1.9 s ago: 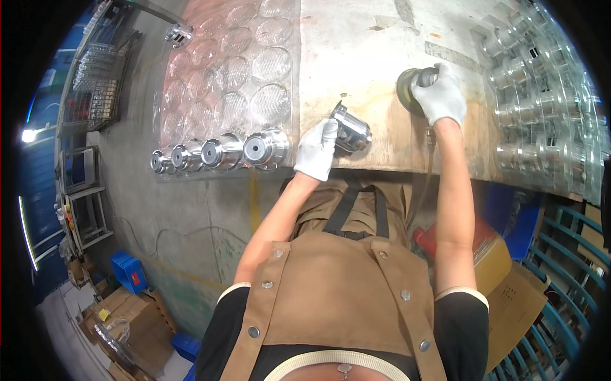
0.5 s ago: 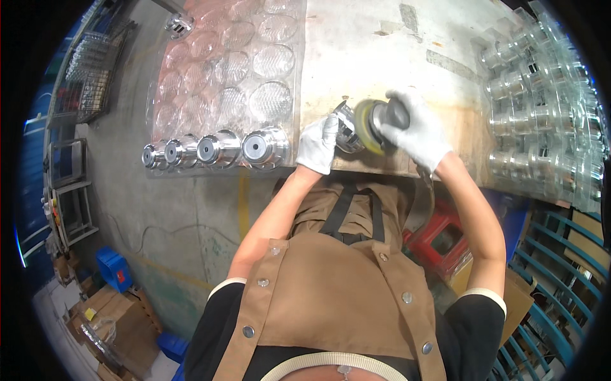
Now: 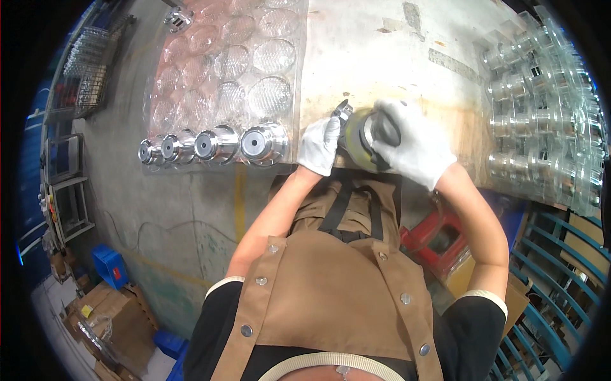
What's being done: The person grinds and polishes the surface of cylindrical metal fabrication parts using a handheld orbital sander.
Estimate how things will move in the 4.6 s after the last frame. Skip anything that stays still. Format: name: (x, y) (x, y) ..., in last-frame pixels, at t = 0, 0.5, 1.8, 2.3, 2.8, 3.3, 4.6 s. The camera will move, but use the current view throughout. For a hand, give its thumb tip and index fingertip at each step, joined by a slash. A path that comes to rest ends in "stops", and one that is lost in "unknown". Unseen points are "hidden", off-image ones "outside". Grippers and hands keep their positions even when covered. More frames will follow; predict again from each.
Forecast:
handheld orbital sander: (370, 138) (381, 128) (400, 90) (400, 90) (391, 87) (406, 103) (380, 122)
shiny cylindrical metal part: (343, 124) (348, 126) (343, 139) (344, 139) (347, 137) stops
left hand: (334, 120)/(336, 127) (342, 110)/(344, 119) (317, 126)/(324, 126) (325, 129)/(326, 123) (332, 116)/(332, 122) (330, 113)/(336, 123) (334, 109)/(334, 120)
right hand: (383, 141)/(382, 105) (388, 139)/(393, 103) (346, 162)/(355, 117) (342, 163)/(359, 122) (392, 84)/(409, 52) (401, 106)/(425, 79) (382, 121)/(389, 88)

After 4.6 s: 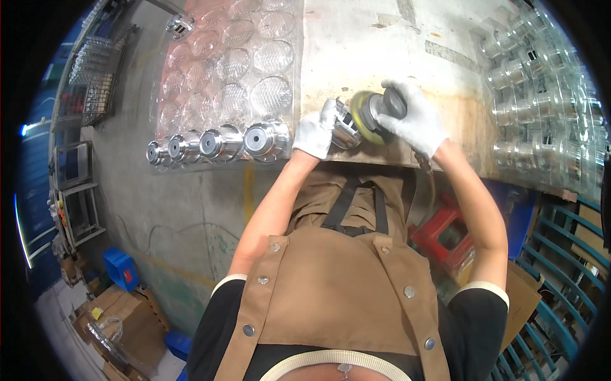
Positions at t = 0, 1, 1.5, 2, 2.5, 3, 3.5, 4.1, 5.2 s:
handheld orbital sander: (378, 113) (379, 111) (405, 98) (401, 84) (401, 84) (401, 84) (401, 84) (401, 84) (392, 83)
shiny cylindrical metal part: (345, 127) (341, 130) (343, 129) (342, 122) (341, 136) (351, 136) (349, 139) (352, 138) (344, 135)
left hand: (332, 103)/(335, 115) (317, 112)/(328, 122) (316, 112)/(324, 117) (313, 123)/(319, 125) (325, 132)/(325, 127) (330, 134)/(326, 127) (328, 138)/(321, 127) (337, 142)/(335, 136) (329, 125)/(328, 119)
right hand: (380, 111)/(385, 79) (386, 116)/(387, 83) (408, 103)/(421, 68) (374, 116)/(374, 103) (367, 122)/(350, 124) (353, 159)/(364, 111) (346, 164)/(361, 117) (343, 165)/(362, 119) (394, 86)/(407, 58)

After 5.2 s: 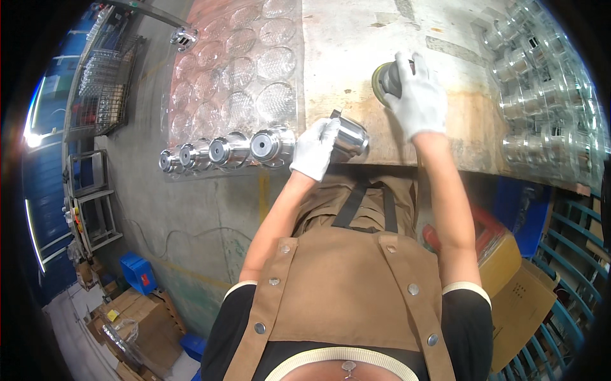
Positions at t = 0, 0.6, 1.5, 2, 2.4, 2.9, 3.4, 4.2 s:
handheld orbital sander: (392, 82) (381, 138) (461, 85) stops
shiny cylindrical metal part: (349, 137) (349, 132) (335, 117) (338, 128) (313, 159) (263, 111) (163, 118) hidden
left hand: (333, 128)/(333, 122) (347, 111)/(343, 116) (306, 109)/(317, 110) (314, 139)/(318, 131) (292, 177)/(292, 164) (233, 158)/(236, 142) (176, 210)/(187, 198) (284, 313)/(285, 305)
right hand: (395, 85)/(405, 56) (389, 154)/(394, 115) (459, 89)/(487, 71) (351, 146)/(355, 111) (315, 185)/(324, 135) (268, 140)/(272, 83) (167, 127)/(163, 99) (191, 156)/(185, 146)

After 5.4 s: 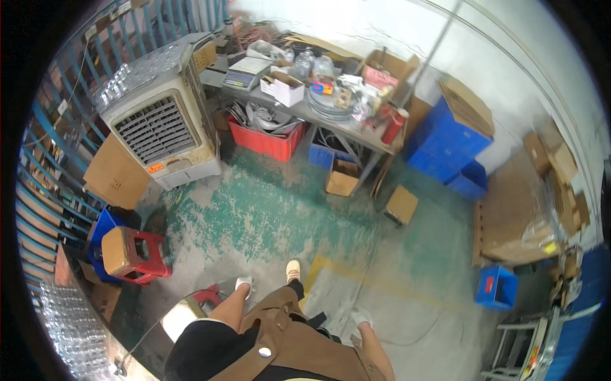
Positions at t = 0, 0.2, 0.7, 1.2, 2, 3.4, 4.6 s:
pair of open boxes of sanding discs: (283, 88) (283, 88) (283, 88) (280, 89) (283, 93) (167, 339) (157, 358)
left hand: (251, 273)/(255, 279) (259, 236)/(264, 241) (223, 277)/(230, 278) (217, 223)/(221, 230) (286, 262)/(291, 258) outside (338, 376)/(337, 367)
right hand: (353, 311)/(355, 310) (336, 255)/(339, 254) (304, 143)/(305, 145) (287, 83)/(285, 84) (279, 86)/(281, 86) (161, 338)/(162, 334) (151, 358)/(154, 360)

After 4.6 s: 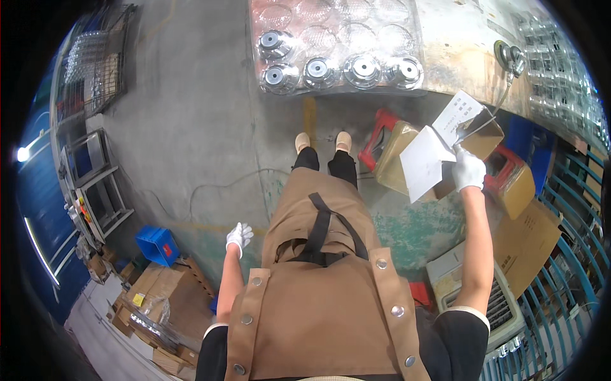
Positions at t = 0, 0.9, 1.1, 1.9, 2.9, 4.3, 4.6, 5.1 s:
pair of open boxes of sanding discs: (452, 148) (444, 144) (443, 152) (435, 164) (458, 158) (455, 137) (466, 117) (476, 72)
left hand: (239, 222)/(246, 224) (250, 218)/(257, 219) (249, 206)/(256, 208) (247, 202)/(255, 204) (256, 227)/(263, 226) (265, 221)/(274, 220) (261, 174)/(270, 174) (228, 82)/(227, 79)
right hand: (461, 155)/(456, 147) (455, 150)/(450, 141) (454, 161)/(449, 151) (442, 176)/(439, 163) (468, 172)/(463, 160) (462, 146)/(459, 143) (476, 120)/(474, 122) (489, 73)/(487, 76)

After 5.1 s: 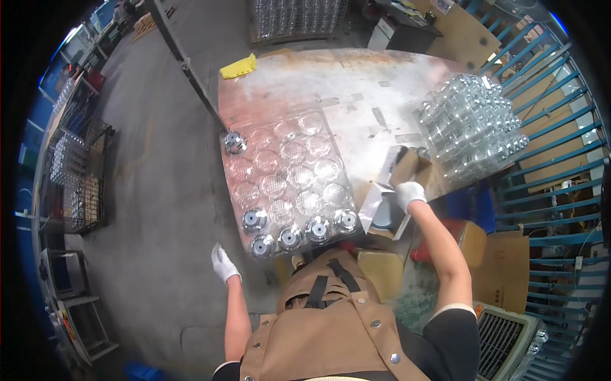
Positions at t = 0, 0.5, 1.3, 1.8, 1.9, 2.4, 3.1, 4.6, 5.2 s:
pair of open boxes of sanding discs: (394, 192) (379, 140) (379, 134) stops
smudged white square cloth: hidden hidden hidden (388, 139) (391, 162) (388, 192) (382, 200) stops
left hand: (220, 250)/(218, 246) (271, 227)/(267, 219) (376, 196)/(373, 193) (387, 201)/(387, 197) (386, 204)/(386, 199) (381, 218)/(379, 215) (382, 214)/(380, 209) (321, 208)/(307, 206) (306, 217)/(290, 217)
right hand: (402, 192)/(402, 194) (385, 140)/(385, 141) (372, 143)/(369, 140) (403, 130)/(402, 132) (405, 151)/(404, 155) (399, 183)/(396, 184) (497, 148)/(507, 139) (341, 168)/(333, 160) (229, 148)/(223, 138)

